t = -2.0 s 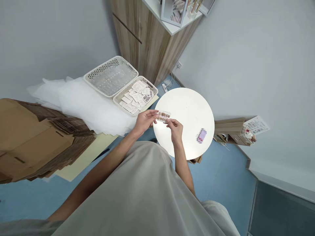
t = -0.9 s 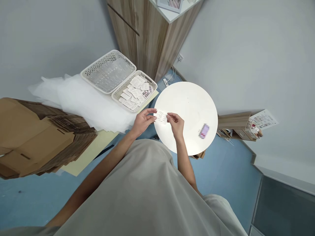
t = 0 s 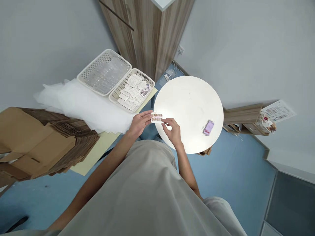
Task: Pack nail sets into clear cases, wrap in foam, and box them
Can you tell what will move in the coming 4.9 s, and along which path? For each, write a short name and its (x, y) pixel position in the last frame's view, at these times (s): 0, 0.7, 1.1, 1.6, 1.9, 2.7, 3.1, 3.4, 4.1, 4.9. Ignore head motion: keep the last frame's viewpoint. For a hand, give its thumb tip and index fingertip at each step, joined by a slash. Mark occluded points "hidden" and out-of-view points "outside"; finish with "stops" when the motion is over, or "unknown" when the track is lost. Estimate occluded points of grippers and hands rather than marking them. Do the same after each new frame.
card of press-on nails: (157, 118) (164, 120) (166, 120) (165, 119) (163, 116) stops
clear hinged plastic case: hidden hidden hidden hidden hidden hidden hidden (121, 69) (129, 90) (163, 120)
left hand: (154, 114)/(153, 112) (174, 120)/(169, 115) (175, 118)/(171, 115) (152, 105)/(150, 101) (123, 93)/(122, 90) (108, 83)/(104, 74) (102, 85)/(100, 79) (99, 90)/(98, 84) (123, 90)/(126, 91) (167, 113)/(166, 114)
right hand: (162, 123)/(160, 121) (177, 122)/(177, 120) (178, 122)/(178, 120) (166, 113)/(168, 112) (141, 97)/(144, 95) (113, 70)/(119, 70) (118, 68)/(125, 67) (120, 69)/(123, 70) (131, 89)/(138, 96) (164, 127)/(164, 112)

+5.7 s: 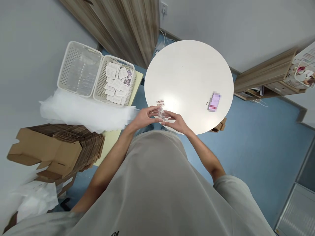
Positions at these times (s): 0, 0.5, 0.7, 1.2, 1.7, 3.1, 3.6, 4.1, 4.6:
card of press-on nails: (160, 104) (160, 104) (160, 104) (160, 104) (161, 103) (158, 98) (152, 110) (150, 112) (151, 113)
clear hinged plastic case: (162, 115) (158, 116) (159, 111) (159, 108) (146, 105) (142, 104) (147, 104) (147, 105) (150, 106)
left hand: (164, 121)/(163, 108) (156, 120)/(157, 108) (152, 117)/(155, 105) (151, 116)/(154, 103) (143, 111)/(143, 101) (138, 107)/(140, 100) (141, 105)/(145, 100) stops
right hand: (161, 123)/(161, 111) (164, 118)/(159, 112) (166, 111)/(161, 108) (160, 104)/(161, 110) (159, 98)/(159, 99) (158, 94)/(159, 94) (151, 105)/(152, 106) (151, 107)/(150, 108) (157, 90)/(157, 95)

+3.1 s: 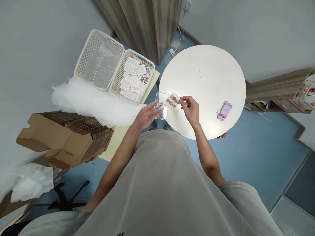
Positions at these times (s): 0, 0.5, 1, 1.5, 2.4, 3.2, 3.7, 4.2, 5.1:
card of press-on nails: (173, 100) (166, 112) (165, 114) (166, 115) (168, 111) (171, 110) (167, 107) stops
clear hinged plastic case: (161, 107) (166, 107) (167, 108) (169, 109) (168, 111) (171, 110) (167, 107) stops
left hand: (158, 110)/(159, 101) (161, 108)/(164, 103) (163, 109)/(166, 104) (163, 110)/(167, 105) (165, 106)/(168, 101) (167, 113)/(165, 108) (166, 109)/(164, 107) (163, 109)/(162, 106) (107, 124)/(108, 120)
right hand: (180, 100)/(180, 99) (171, 109)/(170, 110) (170, 110)/(168, 111) (179, 95)/(176, 99) (171, 118)/(174, 115) (174, 115)/(173, 120) (170, 111)/(169, 114) (172, 112)/(171, 115) (112, 114)/(114, 107)

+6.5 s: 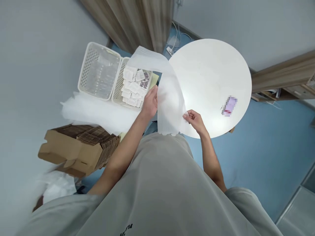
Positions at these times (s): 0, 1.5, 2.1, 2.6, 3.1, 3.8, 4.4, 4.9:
card of press-on nails: hidden (174, 110) (190, 114) (189, 115) hidden hidden hidden hidden
clear hinged plastic case: hidden (174, 110) (190, 114) (189, 115) hidden hidden hidden hidden
white foam wrap sheet: (166, 92) (194, 91) (196, 92) (194, 92) (185, 86) stops
left hand: (157, 87)/(162, 85) (178, 115)/(175, 109) (193, 118)/(191, 111) (190, 119)/(190, 111) (184, 111)/(184, 110) (183, 114)/(182, 116) (180, 113)/(180, 115) (186, 115)/(188, 113)
right hand: (183, 115)/(185, 117) (200, 113)/(202, 115) (203, 115)/(202, 116) (198, 117)/(197, 118) (186, 117)/(185, 118) (188, 115)/(187, 116) (189, 114)/(190, 115) (189, 114)/(191, 114)

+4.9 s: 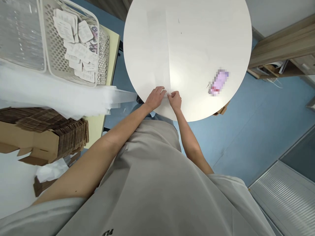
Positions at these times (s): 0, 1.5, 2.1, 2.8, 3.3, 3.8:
white foam wrap sheet: (159, 56) (156, 58) (156, 57) (162, 72) (160, 70) (161, 69)
left hand: (163, 96)/(167, 92) (162, 92)/(159, 89) (159, 84)/(155, 81) (161, 102)/(162, 90) (157, 90)/(155, 92) (160, 84)/(161, 76)
right hand: (169, 94)/(171, 94) (166, 87)/(167, 89) (165, 83)/(168, 82) (162, 102)/(161, 93) (164, 88)/(166, 90) (160, 83)/(159, 76)

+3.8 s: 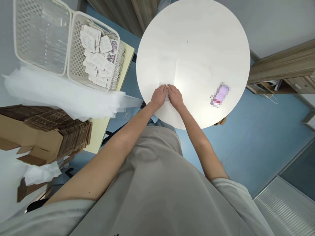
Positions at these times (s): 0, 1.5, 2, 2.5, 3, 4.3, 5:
white foam wrap sheet: (168, 80) (169, 84) (166, 94) (165, 94) (164, 91) (150, 88) (149, 89)
left hand: (167, 93)/(168, 86) (168, 92)/(168, 85) (162, 107)/(166, 97) (162, 99)/(159, 100) (163, 94)/(159, 93) (144, 91)/(147, 89) (146, 93)/(146, 88)
right hand: (167, 92)/(165, 86) (169, 91)/(170, 84) (166, 108)/(166, 98) (168, 100)/(170, 97) (168, 90)/(167, 84) (150, 94)/(153, 95) (166, 111)/(165, 111)

